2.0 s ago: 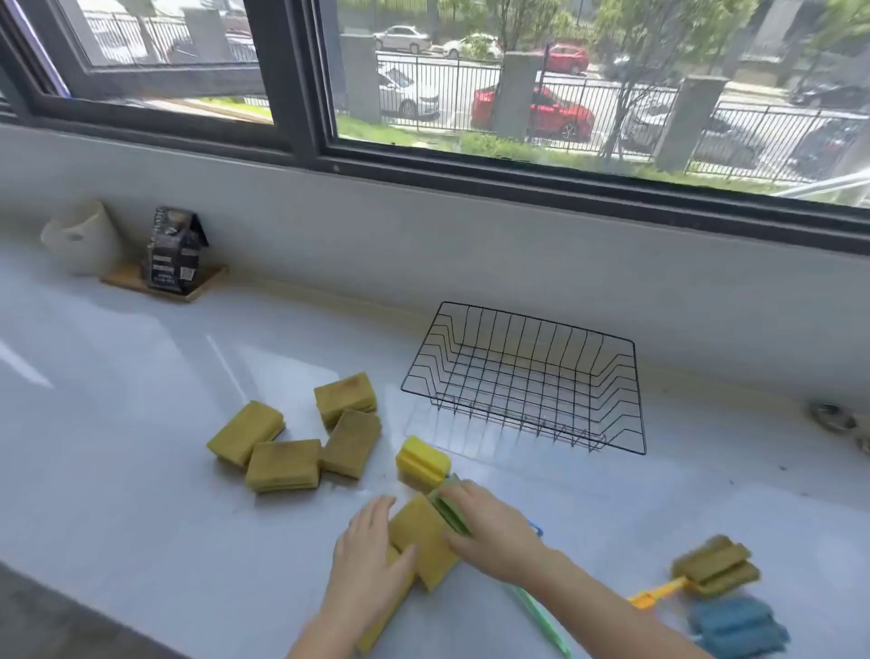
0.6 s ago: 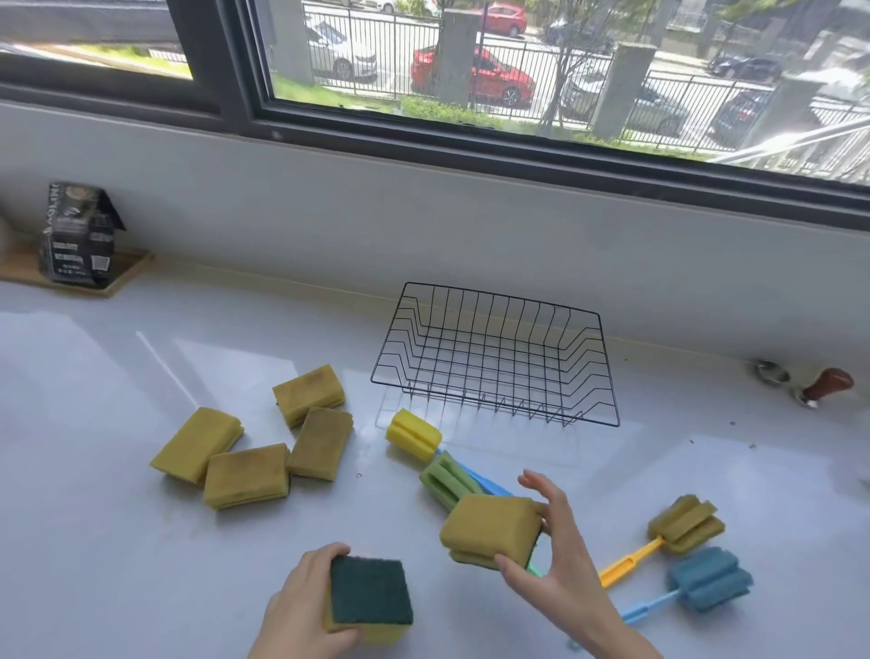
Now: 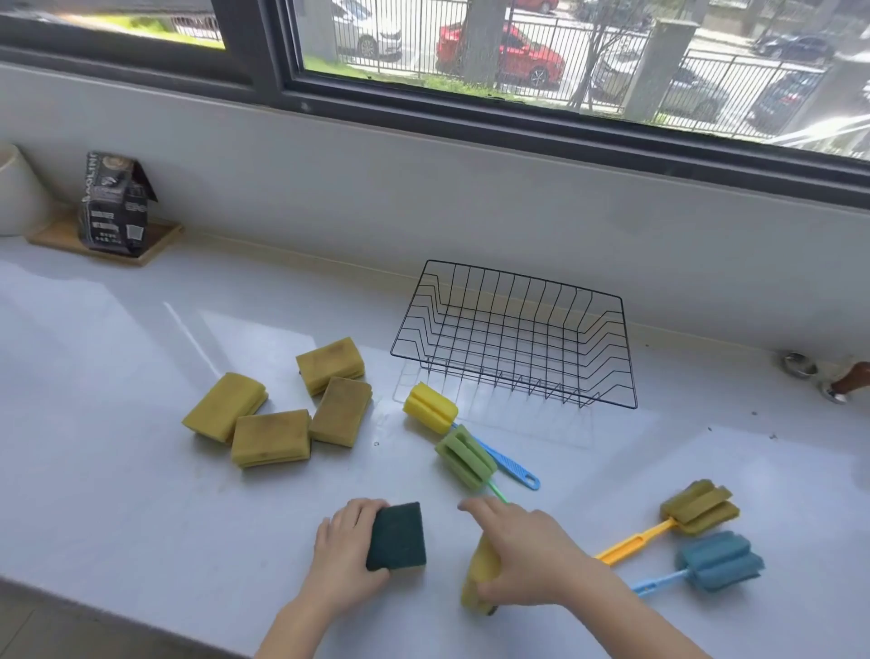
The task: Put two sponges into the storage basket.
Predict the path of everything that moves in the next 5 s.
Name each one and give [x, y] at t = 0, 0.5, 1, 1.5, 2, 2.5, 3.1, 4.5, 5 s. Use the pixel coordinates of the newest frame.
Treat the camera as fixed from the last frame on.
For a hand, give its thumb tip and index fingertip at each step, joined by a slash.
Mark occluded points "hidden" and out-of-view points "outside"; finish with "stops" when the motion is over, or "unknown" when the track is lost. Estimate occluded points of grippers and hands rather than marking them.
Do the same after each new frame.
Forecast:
yellow sponge with green pad: [394, 537] [397, 519] [394, 505] [420, 367] [469, 348] [453, 354] [454, 347] stops
yellow sponge with green pad: [483, 573] [467, 551] [481, 555] [530, 415] [544, 349] [494, 363] [497, 359] [507, 356] [507, 356]
left hand: [384, 561]/[388, 501] [385, 544]/[391, 476] [397, 537]/[393, 495] [422, 386]/[419, 355] [467, 356]/[470, 335] [458, 354]/[460, 341] [486, 368]/[475, 339] [414, 512]/[409, 476] [307, 484]/[294, 454]
right hand: [477, 578]/[458, 498] [468, 580]/[466, 493] [484, 578]/[477, 533] [529, 438]/[536, 405] [546, 366]/[546, 345] [493, 368]/[491, 357] [507, 368]/[501, 347] [452, 513]/[434, 495] [363, 469]/[358, 438]

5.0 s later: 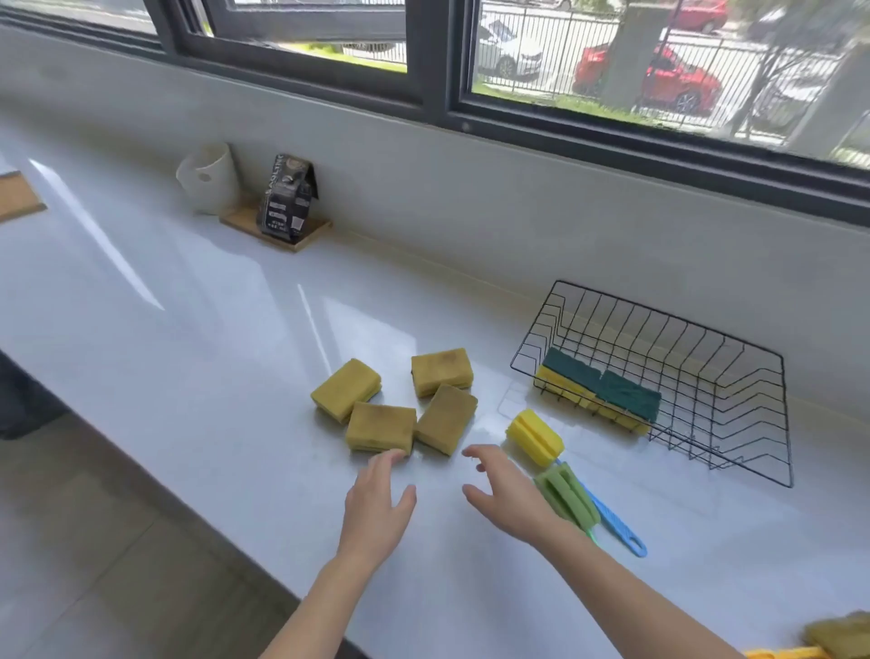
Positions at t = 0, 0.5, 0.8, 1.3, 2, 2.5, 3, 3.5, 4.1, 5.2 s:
yellow sponge with green pad: [381, 428] [391, 434] [398, 437] [388, 443] [393, 437] [399, 444] [418, 471] [527, 458] [646, 373] [644, 398]
yellow sponge with green pad: [446, 419] [445, 425] [452, 444] [463, 425] [444, 471] [446, 518] [464, 548] [571, 576] [760, 422] [680, 437]
left hand: [411, 483]/[403, 450] [386, 455]/[390, 407] [387, 451]/[390, 408] [372, 450]/[389, 413] [376, 412]/[383, 402] [382, 463]/[392, 420] [414, 489]/[410, 452] [517, 473]/[528, 438] [639, 387]/[651, 359] [638, 405]/[656, 393]
right hand: [463, 482]/[462, 450] [453, 416]/[463, 386] [454, 445]/[473, 415] [461, 438]/[470, 394] [424, 490]/[437, 472] [445, 518]/[438, 499] [455, 569]/[453, 522] [573, 584]/[584, 549] [771, 438]/[779, 403] [702, 432]/[688, 427]

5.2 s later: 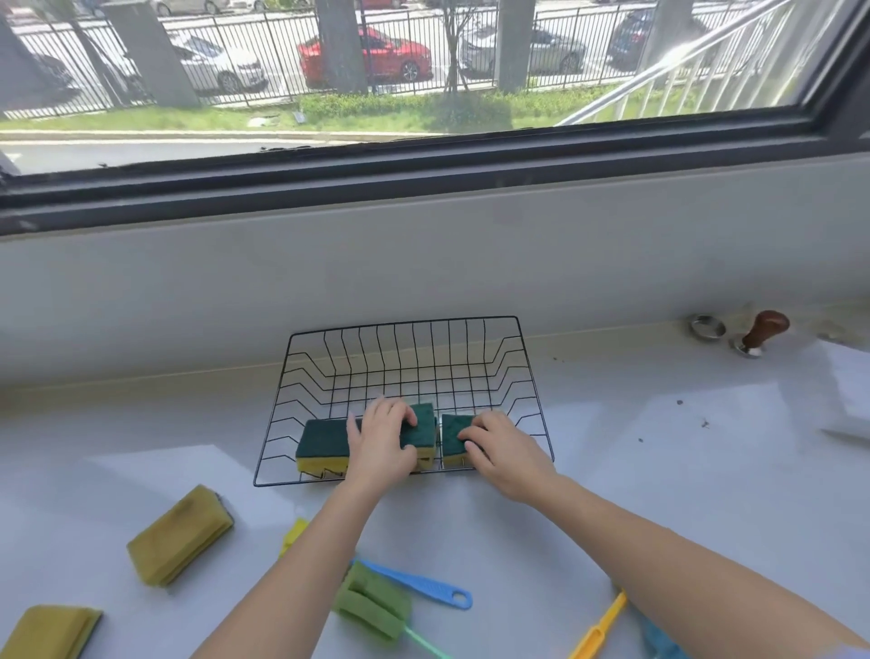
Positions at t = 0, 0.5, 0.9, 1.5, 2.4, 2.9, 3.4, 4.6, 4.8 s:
yellow sponge with green pad: [411, 429] [473, 398] [484, 424] [476, 427] stops
yellow sponge with green pad: [465, 440] [483, 451] stops
yellow sponge with green pad: [52, 635] [52, 635] [52, 635] [52, 635] [58, 640] [96, 630] outside outside outside
yellow sponge with green pad: [179, 535] [179, 535] [179, 535] [179, 535] [173, 535] [209, 541] [224, 602] outside outside
left hand: [403, 446]/[413, 424] [466, 416]/[475, 392] [484, 447]/[493, 417] [450, 499]/[443, 440] [59, 635]/[26, 593] outside/[42, 611] outside outside outside
right hand: [468, 438]/[460, 434] [521, 414]/[512, 391] [517, 445]/[500, 424] [490, 510]/[466, 482] [144, 603]/[126, 555] [193, 586]/[152, 550] [210, 644]/[182, 622] outside outside

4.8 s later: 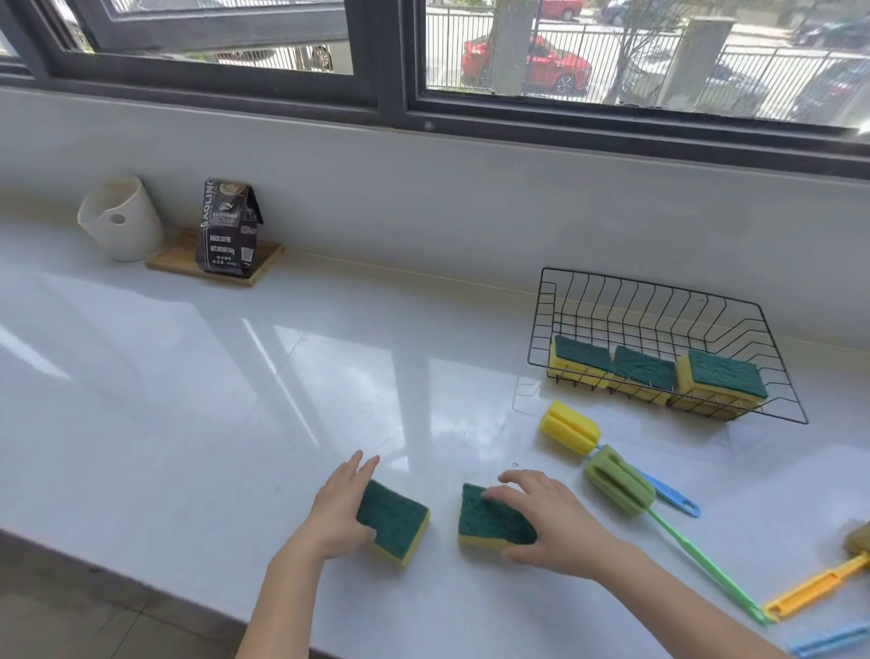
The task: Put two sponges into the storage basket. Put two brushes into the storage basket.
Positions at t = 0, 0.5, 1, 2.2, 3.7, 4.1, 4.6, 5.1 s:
yellow sponge with green pad: [391, 520] [403, 541] [444, 477] [587, 344] [582, 350] stops
yellow sponge with green pad: [495, 518] [483, 524] [517, 488] [644, 349] [665, 364] stops
yellow sponge brush with blue handle: [604, 450] [604, 450] [604, 450] [604, 450] [604, 450] [604, 454] [661, 476] [689, 461]
green sponge brush with green handle: [661, 522] [661, 522] [661, 522] [661, 522] [661, 522] [661, 522] [673, 555] [630, 515]
left hand: [368, 527]/[377, 454] [404, 575]/[412, 485] [446, 496]/[447, 437] [590, 350]/[591, 316] [633, 446]/[646, 436] [680, 570]/[691, 573] [691, 556]/[701, 553] [635, 514]/[657, 511]
right hand: [502, 548]/[483, 486] [488, 556]/[467, 499] [530, 513]/[505, 464] [660, 366]/[651, 343] [673, 448]/[662, 435] [669, 501]/[658, 491] [738, 549]/[711, 526] [715, 493]/[703, 475]

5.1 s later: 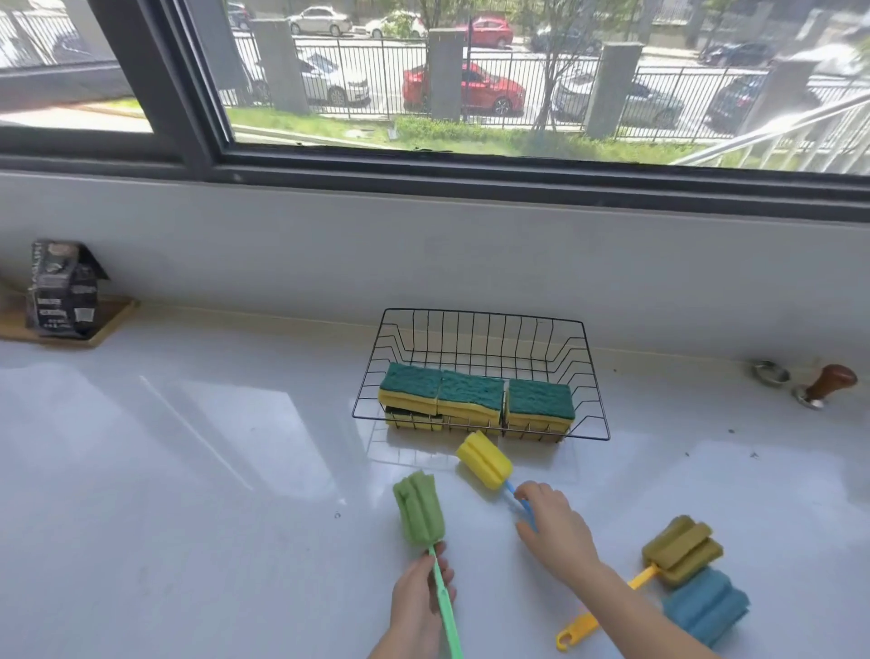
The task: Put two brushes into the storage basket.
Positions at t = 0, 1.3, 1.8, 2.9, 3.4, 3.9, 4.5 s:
yellow sponge brush with blue handle: [508, 489] [484, 293] [461, 339] [466, 355] stops
green sponge brush with green handle: [434, 557] [475, 321] [455, 349] [451, 367] stops
olive sponge brush with orange handle: [646, 575] [646, 575] [646, 575] [646, 575] [646, 575] [640, 594] [624, 634]
blue sponge brush with blue handle: [688, 624] [688, 624] [688, 624] [688, 624] [688, 624] [688, 624] outside
left hand: [435, 557]/[450, 552] [487, 318]/[496, 317] [473, 329]/[473, 336] [487, 328]/[491, 314] [598, 483]/[605, 477] [641, 623]/[620, 566] [617, 653]/[633, 646]
right hand: [524, 520]/[516, 503] [512, 304]/[496, 310] [485, 345]/[473, 342] [539, 348]/[521, 336] [635, 493]/[621, 474] outside outside

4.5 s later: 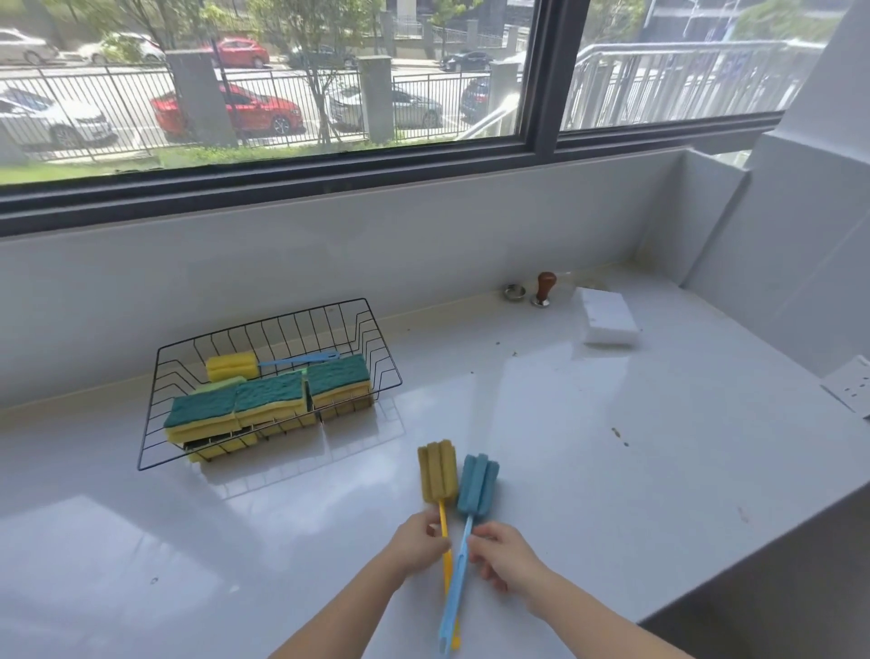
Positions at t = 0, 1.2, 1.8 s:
olive sponge brush with orange handle: [444, 524] [291, 309] [294, 320]
blue sponge brush with blue handle: [464, 541] [311, 336] [309, 337]
left hand: [445, 542]/[455, 530] [281, 315]/[296, 324] [287, 324]/[298, 333]
right hand: [470, 543]/[466, 543] [297, 337]/[310, 330] [297, 333]/[301, 336]

